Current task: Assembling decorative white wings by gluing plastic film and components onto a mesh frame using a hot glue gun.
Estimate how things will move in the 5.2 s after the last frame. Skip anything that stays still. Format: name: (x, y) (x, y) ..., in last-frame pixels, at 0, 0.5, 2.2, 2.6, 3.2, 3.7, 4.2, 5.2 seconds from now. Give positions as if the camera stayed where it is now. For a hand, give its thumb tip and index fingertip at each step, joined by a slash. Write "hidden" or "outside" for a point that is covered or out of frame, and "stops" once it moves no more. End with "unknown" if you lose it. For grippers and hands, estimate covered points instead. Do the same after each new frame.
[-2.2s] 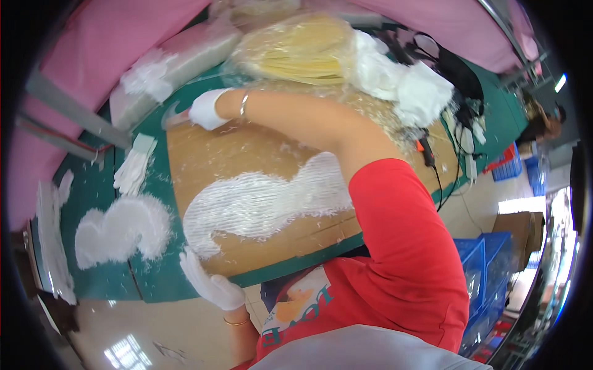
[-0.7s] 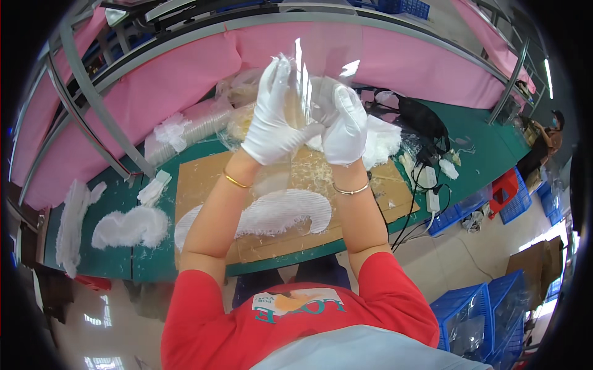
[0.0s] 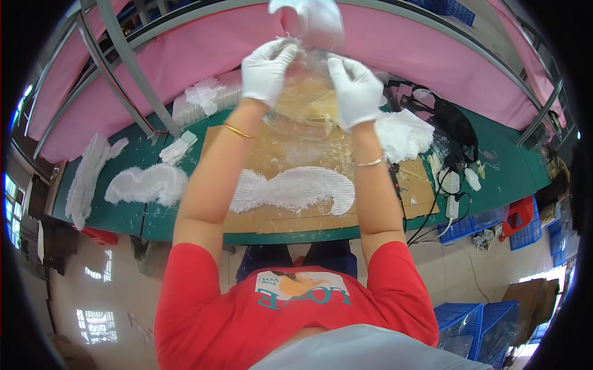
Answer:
clear wing-shaped plastic film: (310, 60) (299, 71) (319, 82) (301, 124) (261, 171) (270, 188) (278, 195) (274, 199)
left hand: (294, 47)/(297, 40) (272, 55)/(286, 52) (210, 57)/(216, 54) (204, 70)/(223, 67) (203, 151)/(208, 152) (210, 175)/(211, 179) (215, 175)/(216, 178) (211, 187)/(211, 183)
right hand: (326, 62)/(331, 54) (320, 84)/(298, 59) (469, 51)/(458, 38) (365, 58)/(359, 59) (311, 167)/(305, 159) (330, 170)/(337, 178) (338, 164)/(340, 172) (337, 180)/(342, 183)

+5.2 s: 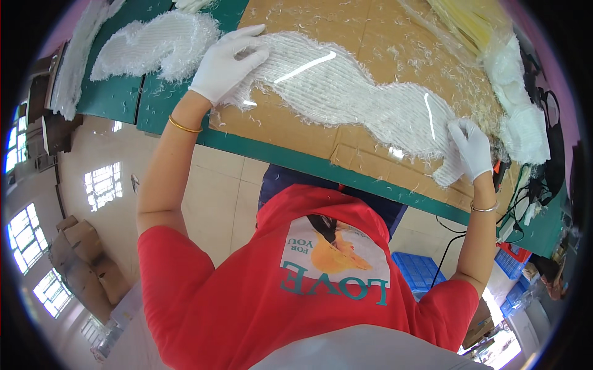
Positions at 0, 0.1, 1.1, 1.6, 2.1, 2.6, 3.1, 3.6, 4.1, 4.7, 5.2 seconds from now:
left hand: (260, 53)/(261, 45) (259, 55)/(263, 47) (273, 54)/(315, 31) (324, 80)/(336, 48) (314, 135)/(324, 120) (317, 116)/(327, 85) (299, 91)/(315, 61) (329, 98)/(349, 76) (315, 91)/(329, 56) (298, 74)/(303, 43) (354, 101)/(383, 89)
right hand: (448, 123)/(448, 126) (449, 124)/(449, 126) (447, 122)/(449, 122) (449, 121)/(451, 123) (452, 114)/(450, 122) (449, 114)/(451, 128) (448, 110)/(452, 128) (447, 113)/(451, 127) (449, 120)/(451, 133) (449, 117)/(452, 131) (453, 131)/(463, 112)

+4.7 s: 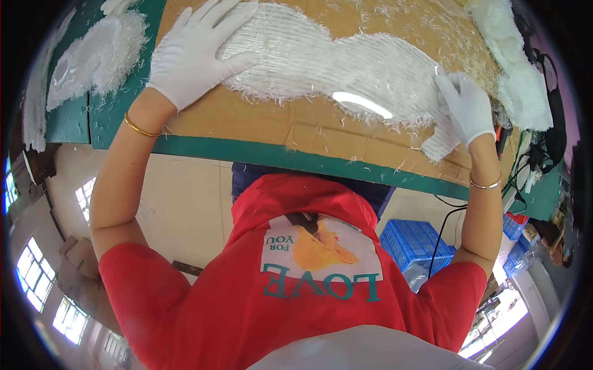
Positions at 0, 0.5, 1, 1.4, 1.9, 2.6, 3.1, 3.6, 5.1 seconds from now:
clear wing-shaped plastic film: (329, 69) (321, 65) (336, 68) (328, 67) (328, 67) (328, 66) (329, 68) (325, 68) (317, 64)
left hand: (239, 49)/(242, 13) (308, 68)/(345, 47) (329, 78)/(352, 58) (330, 73)/(363, 55) (330, 68)/(365, 56) (344, 84)/(363, 64) (341, 79)/(364, 62) (341, 80)/(365, 61) (334, 113)/(350, 75)
right hand: (435, 75)/(440, 92) (442, 92)/(451, 69) (426, 132)/(433, 99) (367, 123)/(354, 101) (352, 133)/(337, 114) (395, 132)/(383, 117) (356, 121)/(350, 111) (383, 124)/(375, 111) (458, 96)/(465, 96)

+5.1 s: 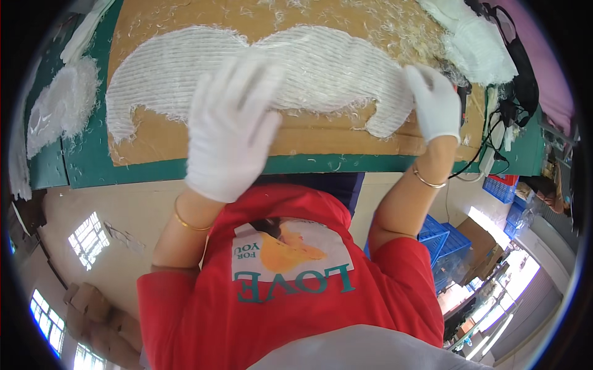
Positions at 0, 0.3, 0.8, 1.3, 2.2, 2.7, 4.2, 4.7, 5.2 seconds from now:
clear wing-shaped plastic film: (259, 69) (245, 73) (242, 67) (243, 67) (247, 70) (253, 77) (261, 78) (254, 74) (256, 73)
left hand: (270, 113)/(277, 73) (284, 133)/(290, 93) (316, 131)/(330, 78) (301, 135)/(309, 71) (223, 66)/(243, 32) (210, 112)/(213, 87) (212, 134)/(197, 99) (209, 137)/(198, 97) (206, 135)/(194, 95)
right hand: (408, 69)/(419, 69) (399, 77)/(403, 76) (408, 59)/(414, 49) (364, 44)/(362, 39) (318, 30)/(321, 30) (326, 31)/(328, 24) (202, 29)/(217, 18) (206, 14)/(217, 11) (214, 15)/(226, 13)

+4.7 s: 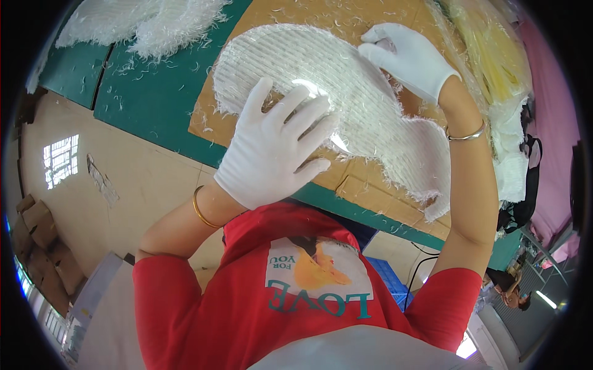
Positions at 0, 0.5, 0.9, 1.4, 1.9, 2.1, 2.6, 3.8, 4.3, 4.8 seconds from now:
left hand: (317, 162)/(329, 120) (316, 158)/(328, 116) (296, 88)/(294, 42) (278, 56)/(254, 28) (255, 54)/(239, 30) (248, 57)/(236, 41) (273, 75)/(284, 49) (340, 84)/(341, 45) (336, 81)/(342, 28) (331, 72)/(329, 27)

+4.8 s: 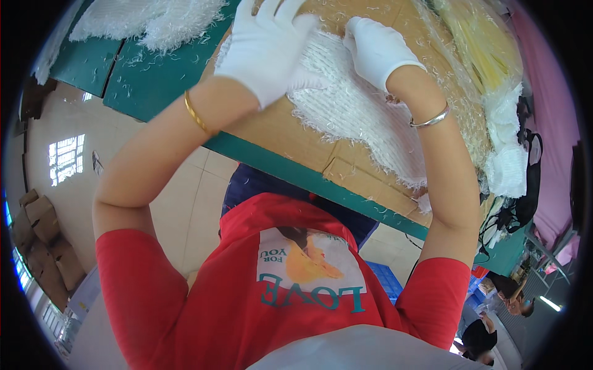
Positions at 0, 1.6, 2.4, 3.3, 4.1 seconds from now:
clear wing-shaped plastic film: (375, 122) (363, 113) (358, 112) stops
black and orange hot glue gun: hidden (480, 201) (480, 201) (478, 196) (497, 129)
left hand: (317, 62)/(313, 21) (303, 99)/(308, 62) (302, 93)/(309, 59) (290, 89)/(301, 59) (272, 118)/(261, 80)
right hand: (351, 39)/(354, 36) (386, 171)/(395, 150) (440, 205)/(458, 195) (468, 195)/(469, 193) (478, 136)/(467, 104)

